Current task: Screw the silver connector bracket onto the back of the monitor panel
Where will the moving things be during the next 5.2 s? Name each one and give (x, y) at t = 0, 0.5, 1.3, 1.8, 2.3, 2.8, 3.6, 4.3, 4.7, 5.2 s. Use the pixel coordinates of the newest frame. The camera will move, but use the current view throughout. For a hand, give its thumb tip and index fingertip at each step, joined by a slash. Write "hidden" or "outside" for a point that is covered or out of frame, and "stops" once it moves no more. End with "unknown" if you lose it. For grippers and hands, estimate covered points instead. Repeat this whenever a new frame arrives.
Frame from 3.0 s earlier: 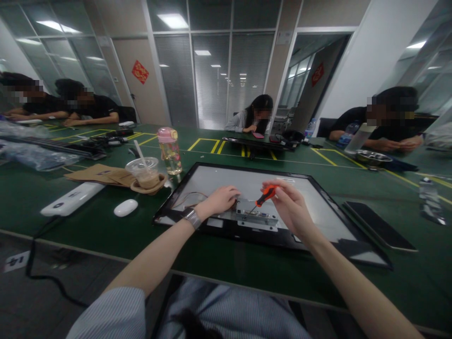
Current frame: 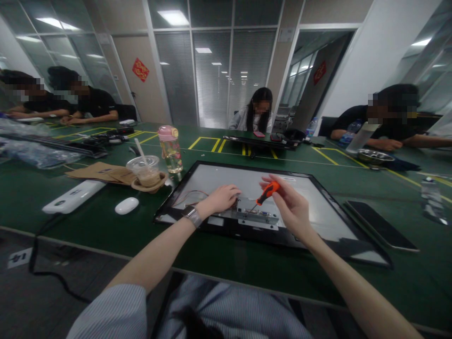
right hand: (272, 192)/(268, 175) (273, 192)/(267, 177) (273, 191)/(267, 180) (274, 190)/(266, 178) (274, 190)/(267, 176) (274, 189)/(269, 179) (273, 191)/(266, 184) (271, 194)/(267, 190) (273, 192)/(265, 187) (274, 190)/(266, 186)

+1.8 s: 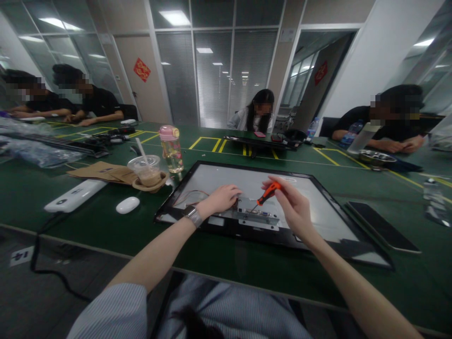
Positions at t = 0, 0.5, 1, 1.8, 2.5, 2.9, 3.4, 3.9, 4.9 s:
right hand: (275, 191)/(267, 179) (275, 190)/(268, 177) (275, 189)/(270, 179) (274, 192)/(267, 185) (272, 194)/(268, 191) (274, 192)/(266, 187) (275, 191)/(267, 187) (274, 191)/(270, 180) (275, 191)/(270, 181)

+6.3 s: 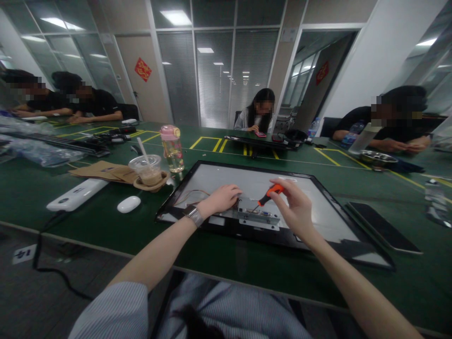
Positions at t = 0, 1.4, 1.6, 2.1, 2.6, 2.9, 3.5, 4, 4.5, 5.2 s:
orange and black screwdriver: (265, 199) (265, 200) (263, 199) (263, 196) (277, 197) stops
right hand: (271, 193)/(268, 182) (270, 194)/(269, 184) (276, 194)/(268, 180) (273, 193)/(271, 171) (277, 189)/(277, 174) (276, 189)/(277, 175) (281, 187)/(279, 182) (291, 180)/(285, 185) (288, 181)/(286, 182) (287, 181)/(279, 175)

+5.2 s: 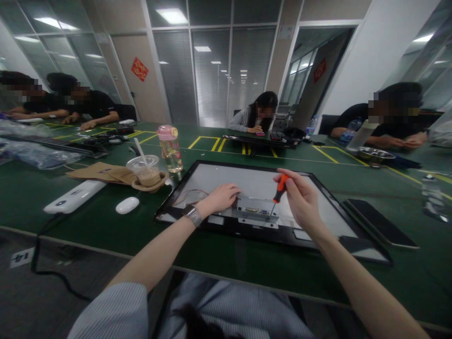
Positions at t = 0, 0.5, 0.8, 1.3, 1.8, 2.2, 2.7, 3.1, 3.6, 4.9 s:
right hand: (286, 179)/(278, 173) (279, 183)/(279, 177) (288, 181)/(279, 177) (282, 182)/(282, 182) (281, 182)/(281, 181) (280, 183)/(278, 177) (283, 184)/(277, 173) (273, 189)/(274, 175) (271, 190)/(271, 174) (274, 190)/(277, 170)

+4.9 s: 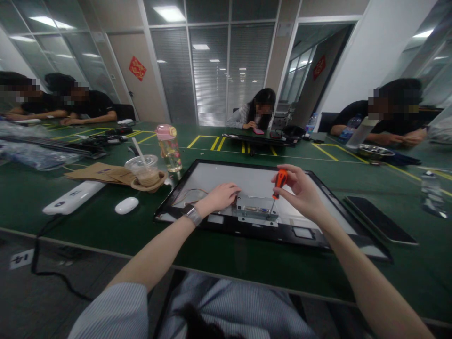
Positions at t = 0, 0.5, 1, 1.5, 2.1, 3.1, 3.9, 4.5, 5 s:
orange and black screwdriver: (277, 190) (274, 187) (266, 192) (264, 193) (260, 193) (255, 194) (254, 191) stops
right hand: (273, 188)/(276, 168) (280, 178)/(287, 168) (270, 185)/(276, 175) (268, 186)/(272, 176) (270, 188)/(263, 177) (259, 188)/(255, 176) (255, 187)/(253, 173) (250, 193)/(250, 173) (251, 191)/(255, 173)

